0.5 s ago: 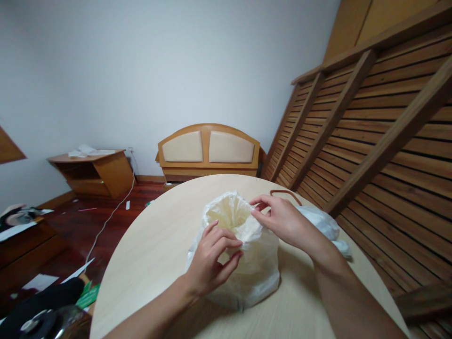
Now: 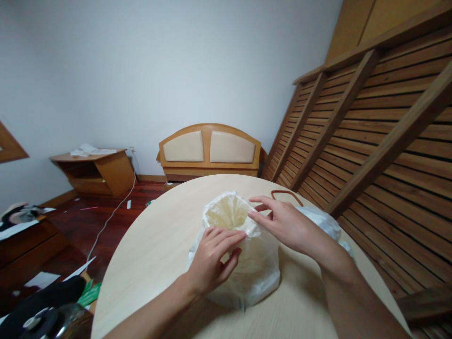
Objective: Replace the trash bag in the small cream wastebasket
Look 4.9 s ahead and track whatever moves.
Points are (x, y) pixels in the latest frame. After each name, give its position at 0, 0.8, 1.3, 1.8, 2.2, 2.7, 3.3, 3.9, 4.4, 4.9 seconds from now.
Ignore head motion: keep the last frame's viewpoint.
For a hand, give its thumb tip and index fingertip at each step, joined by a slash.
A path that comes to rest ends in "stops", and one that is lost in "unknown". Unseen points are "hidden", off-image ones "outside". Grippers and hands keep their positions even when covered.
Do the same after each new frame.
small cream wastebasket: (238, 241) (240, 245) (254, 262) (256, 262) (248, 252) (237, 254) (232, 255) (235, 260) (234, 260) (231, 249)
open white plastic bin liner: (238, 250) (241, 254) (255, 274) (258, 276) (251, 259) (237, 267) (231, 268) (237, 271) (237, 271) (230, 262)
left hand: (237, 249)/(249, 237) (227, 246)/(230, 242) (241, 279)/(245, 268) (240, 275)/(239, 259) (240, 256)/(236, 250) (217, 229)/(214, 213) (211, 219)/(206, 228) (217, 229)/(214, 236) (216, 227)/(212, 235) (207, 217)/(205, 226)
right hand: (249, 213)/(246, 203) (252, 215)/(241, 207) (243, 224)/(240, 228) (245, 219)/(235, 211) (263, 220)/(257, 209) (245, 216)/(235, 213) (228, 236)/(225, 239) (227, 242)/(221, 241) (230, 241)/(227, 244) (223, 247)/(223, 252)

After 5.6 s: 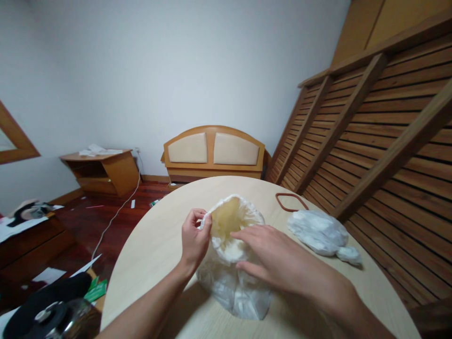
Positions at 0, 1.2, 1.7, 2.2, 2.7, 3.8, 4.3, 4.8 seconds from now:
small cream wastebasket: (234, 245) (244, 234) (242, 230) (241, 228) (241, 229) (241, 228) (240, 227) (235, 222)
open white plastic bin liner: (234, 257) (245, 245) (243, 238) (241, 237) (241, 238) (244, 236) (243, 235) (238, 231)
left hand: (209, 213)/(207, 222) (237, 244)/(242, 242) (228, 235)/(234, 235) (232, 237)/(238, 236) (232, 237)/(241, 236) (234, 238)/(241, 233) (230, 232)/(235, 229) (225, 226)/(229, 224)
right hand: (237, 263)/(229, 241) (257, 247)/(251, 237) (261, 233)/(256, 232) (258, 236)/(253, 235) (256, 238)/(251, 235) (261, 234)/(253, 230) (261, 232)/(260, 232) (256, 238)/(257, 232)

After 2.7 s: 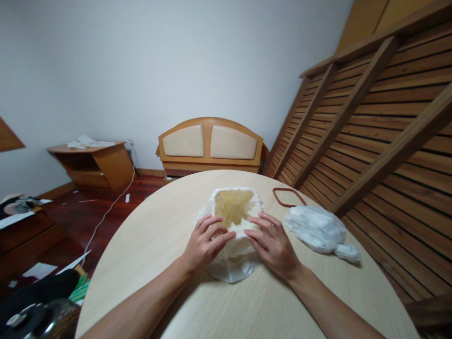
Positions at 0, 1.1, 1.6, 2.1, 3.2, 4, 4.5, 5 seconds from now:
small cream wastebasket: (234, 226) (235, 225) (233, 224) (227, 219) (221, 211) (226, 214) (228, 217) (238, 224)
open white plastic bin liner: (234, 235) (237, 234) (236, 233) (232, 228) (228, 212) (231, 215) (232, 221) (239, 228)
left hand: (224, 235)/(234, 234) (226, 236)/(234, 231) (222, 230)/(228, 227) (216, 223)/(221, 221) (200, 207)/(200, 205) (204, 210)/(205, 207) (214, 220)/(218, 218) (228, 240)/(235, 238)
right hand: (251, 236)/(245, 233) (256, 232)/(247, 228) (256, 229)/(255, 230) (250, 235)/(251, 230) (264, 217)/(266, 208) (267, 223)/(283, 203) (253, 235)/(264, 206) (255, 238)/(258, 220)

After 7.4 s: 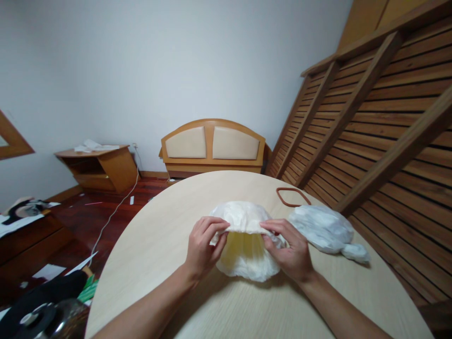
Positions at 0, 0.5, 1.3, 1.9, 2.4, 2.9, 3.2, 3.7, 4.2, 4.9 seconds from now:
small cream wastebasket: (246, 240) (243, 242) (244, 242) (246, 237) (247, 234) (246, 234) (246, 234) (248, 235) (251, 236) (245, 225)
open white plastic bin liner: (246, 238) (243, 239) (243, 239) (246, 236) (246, 232) (246, 232) (245, 232) (247, 234) (250, 235) (246, 228)
left hand: (224, 230)/(230, 227) (227, 234)/(232, 233) (229, 240)/(238, 225) (228, 238)/(232, 213) (226, 233)/(231, 221) (227, 233)/(229, 218) (220, 233)/(228, 221) (226, 240)/(228, 222) (231, 255)/(233, 255) (228, 241)/(233, 241)
right hand: (266, 233)/(260, 227) (256, 238)/(251, 235) (254, 239)/(250, 237) (260, 230)/(257, 229) (266, 224)/(264, 223) (267, 223)/(266, 223) (266, 224)/(264, 222) (268, 223)/(265, 222) (272, 219)/(268, 218) (240, 251)/(236, 237)

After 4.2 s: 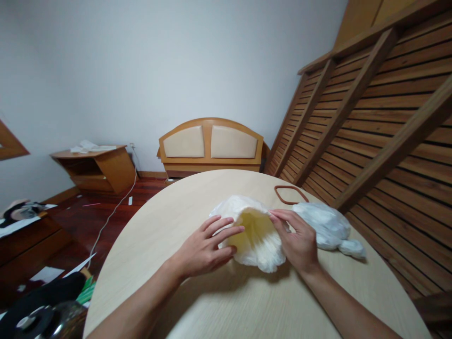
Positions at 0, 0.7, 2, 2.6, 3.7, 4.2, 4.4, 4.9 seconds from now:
small cream wastebasket: (251, 234) (245, 223) (241, 222) (241, 222) (241, 222) (240, 223) stops
open white plastic bin liner: (250, 233) (246, 226) (241, 225) stops
left hand: (231, 253)/(234, 253) (229, 239)/(234, 239) (231, 238)/(236, 236) (232, 241)/(239, 238) (227, 232)/(231, 232) (231, 238)/(235, 237) (231, 240)/(236, 237) (228, 252)/(236, 230)
right hand: (271, 216)/(268, 216) (241, 249)/(236, 235) (254, 238)/(246, 234) (249, 240)/(242, 238) (265, 233)/(257, 228) (261, 235)/(253, 235) (257, 242)/(251, 231) (255, 244)/(248, 243)

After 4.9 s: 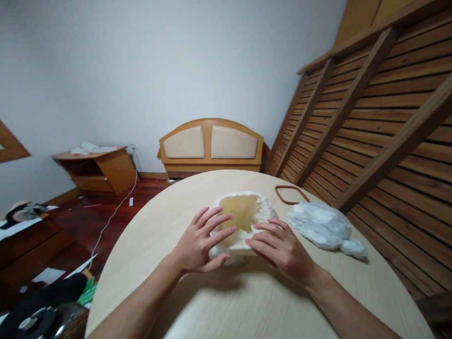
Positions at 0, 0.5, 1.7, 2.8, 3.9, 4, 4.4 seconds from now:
left hand: (228, 253)/(235, 230) (220, 222)/(214, 214) (224, 223)/(214, 212) (216, 236)/(223, 230) (229, 252)/(233, 243) (229, 251)/(232, 242) (226, 240)/(227, 237)
right hand: (255, 245)/(247, 244) (250, 249)/(244, 249) (241, 254)/(236, 250) (254, 244)/(247, 243) (245, 253)/(239, 250) (245, 254)/(241, 252) (249, 244)/(237, 235)

